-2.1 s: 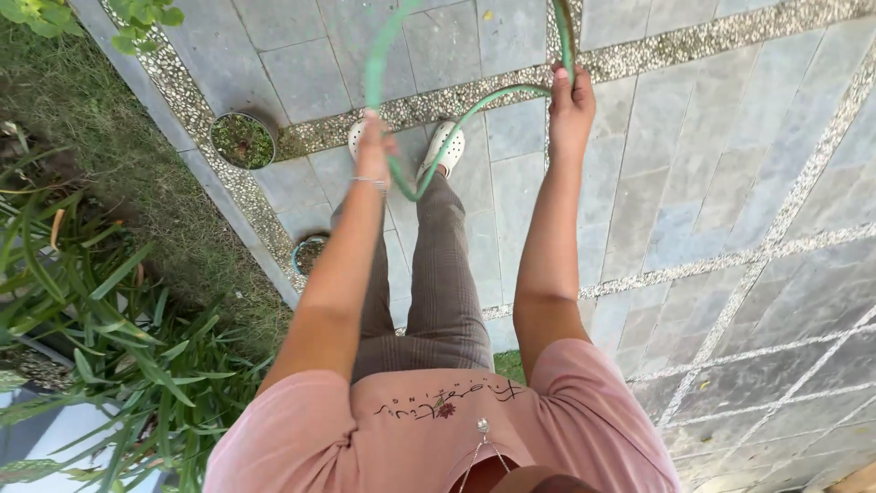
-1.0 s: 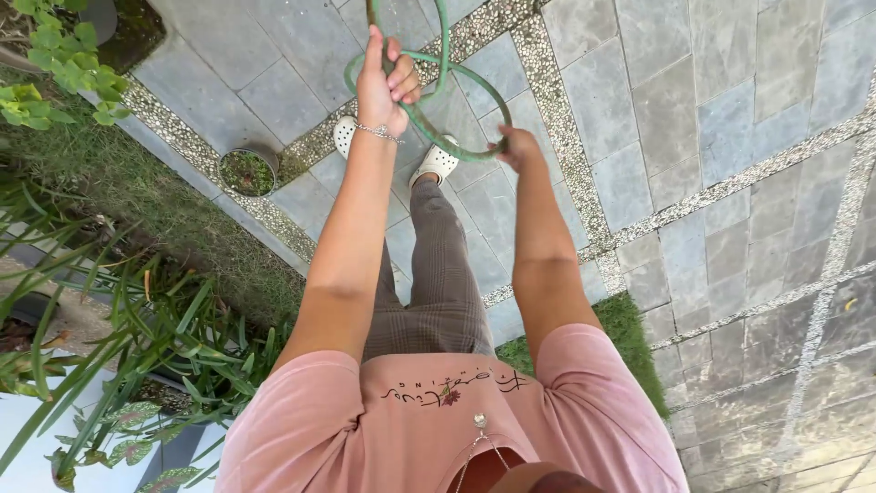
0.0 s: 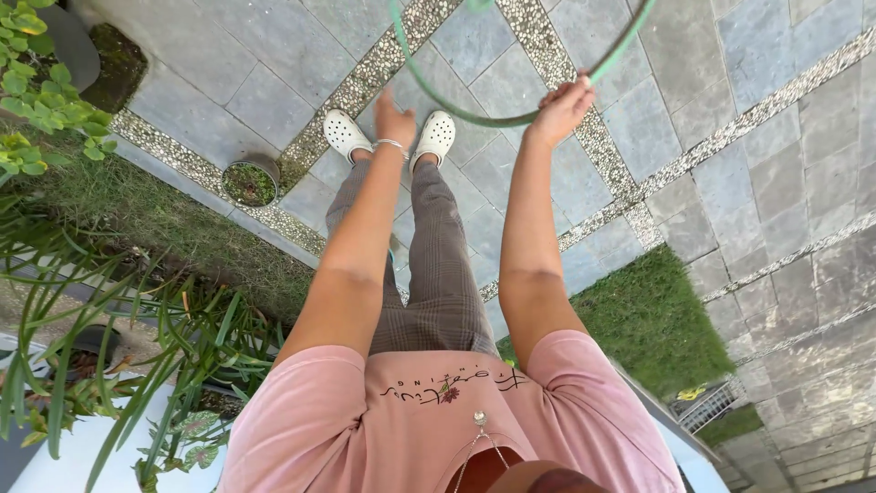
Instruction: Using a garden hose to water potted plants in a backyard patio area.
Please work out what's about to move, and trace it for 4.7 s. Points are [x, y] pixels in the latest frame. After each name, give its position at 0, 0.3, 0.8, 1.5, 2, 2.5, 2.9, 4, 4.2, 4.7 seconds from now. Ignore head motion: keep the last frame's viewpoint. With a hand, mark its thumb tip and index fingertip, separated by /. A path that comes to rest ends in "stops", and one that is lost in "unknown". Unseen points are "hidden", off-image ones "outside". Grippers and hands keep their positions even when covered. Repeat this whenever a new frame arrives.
green garden hose: [513, 120] [533, 58] [529, 119] [570, 125] [603, 155] [616, 189] [607, 181] [616, 152] [598, 157] outside
left hand: [413, 106]/[390, 85] [520, 77]/[513, 64] [494, 147]/[500, 139] [607, 58]/[610, 51] [579, 163]/[592, 138] [577, 77]/[581, 66] [589, 111]/[593, 103] [612, 146]/[621, 121] [616, 122]/[627, 95] outside
right hand: [584, 81]/[577, 76] [494, 115]/[501, 103] [589, 77]/[546, 72] [579, 147]/[554, 137] [666, 87]/[650, 94] [711, 168]/[691, 165] [682, 155]/[667, 149] [659, 164]/[661, 160] [656, 137]/[658, 132] outside

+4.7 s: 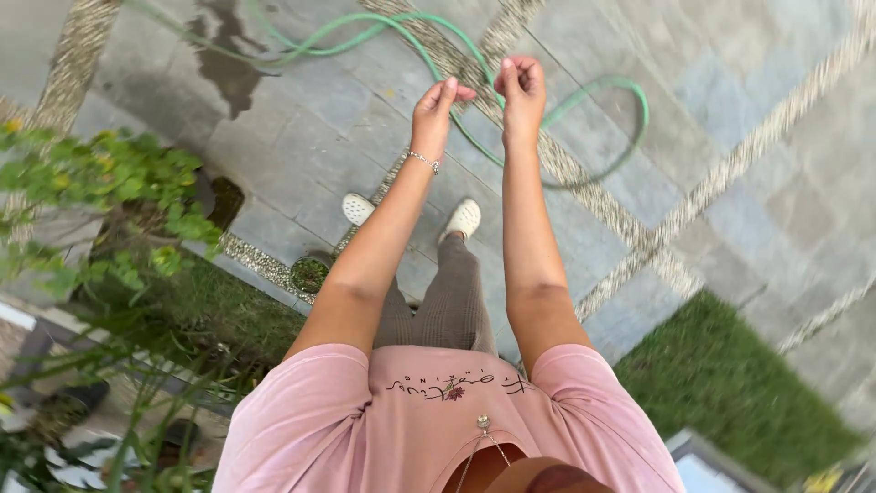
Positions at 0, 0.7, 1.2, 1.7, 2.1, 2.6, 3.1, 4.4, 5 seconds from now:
left hand: [453, 82]/[466, 85] outside outside outside outside outside outside outside outside
right hand: [509, 63]/[509, 63] outside outside outside outside outside outside outside outside

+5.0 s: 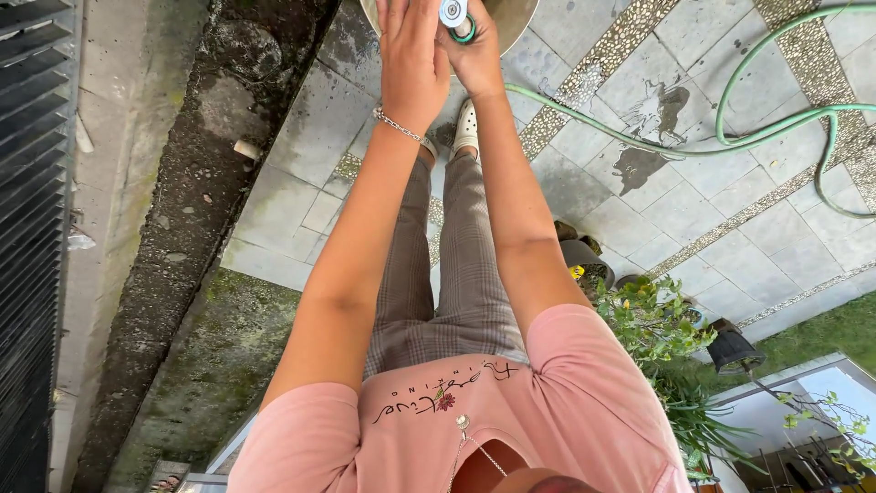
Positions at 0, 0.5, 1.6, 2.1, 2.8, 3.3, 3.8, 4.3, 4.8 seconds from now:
white tap lever handle: [453, 11] hidden [451, 1] outside stops
right hand: [430, 24]/[440, 3] [434, 22]/[437, 19] [427, 31]/[431, 20] [454, 44]/outside [565, 52]/[575, 33] [694, 157]/[705, 145] [821, 231]/[824, 223] outside outside

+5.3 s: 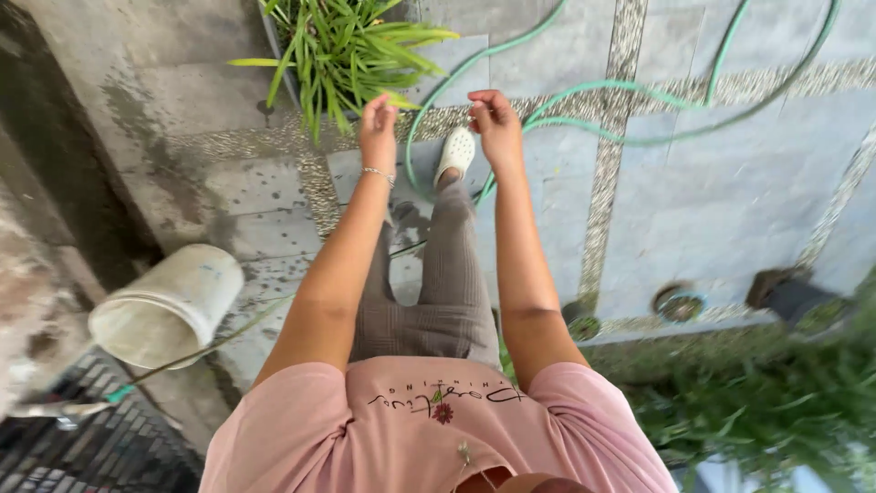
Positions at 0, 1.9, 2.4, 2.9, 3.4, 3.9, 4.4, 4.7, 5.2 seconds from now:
green garden hose: [537, 116] [532, 94] [542, 97] outside [464, 47] [466, 74] [485, 82] [482, 81] [466, 117]
left hand: [392, 105]/[390, 94] [393, 22]/[387, 1] [369, 26]/[368, 26] [406, 39]/[380, 24] [405, 57]/[416, 46] [409, 66]/[418, 59] [388, 69]/[400, 64] [416, 78]/[423, 70] [401, 100]/[413, 92]

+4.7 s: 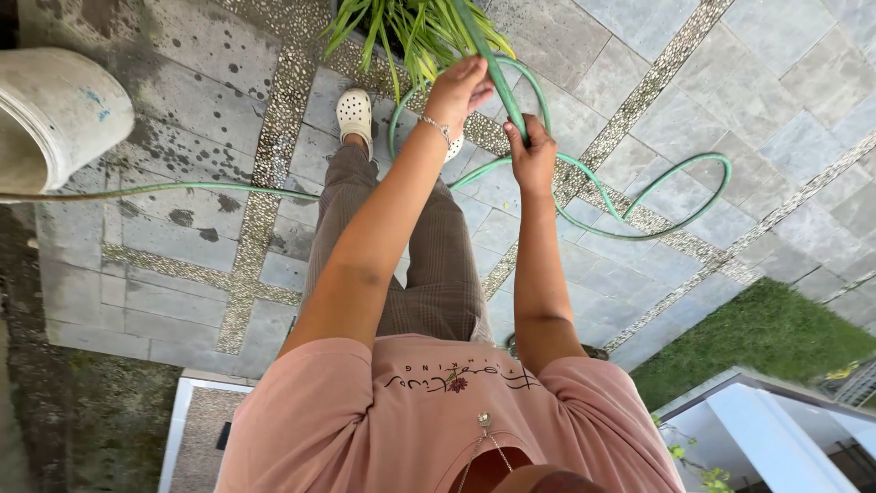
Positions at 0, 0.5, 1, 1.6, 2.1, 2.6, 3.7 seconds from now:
green garden hose: [506, 96] [474, 113] [476, 123] [460, 111] [460, 99] [479, 88] [366, 126]
left hand: [484, 62]/[489, 58] [458, 70]/[468, 70] [433, 41]/[445, 46] [432, 36]/[443, 42] [447, 67]/[441, 48] [465, 54]/[461, 28] [316, 74]/[323, 55]
right hand: [505, 123]/[513, 121] [477, 134]/[485, 127] [492, 146]/[505, 140] [461, 130]/[480, 129] [456, 116]/[468, 105] [475, 108]/[487, 97] [377, 150]/[380, 141]

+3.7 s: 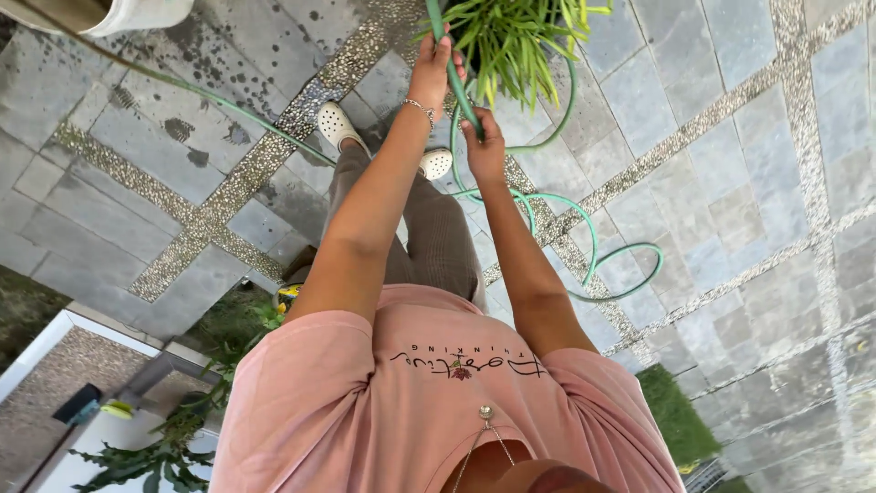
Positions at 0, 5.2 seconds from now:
green garden hose: [463, 99] outside
left hand: [447, 39]/[451, 29] outside
right hand: [463, 122]/[468, 116] outside

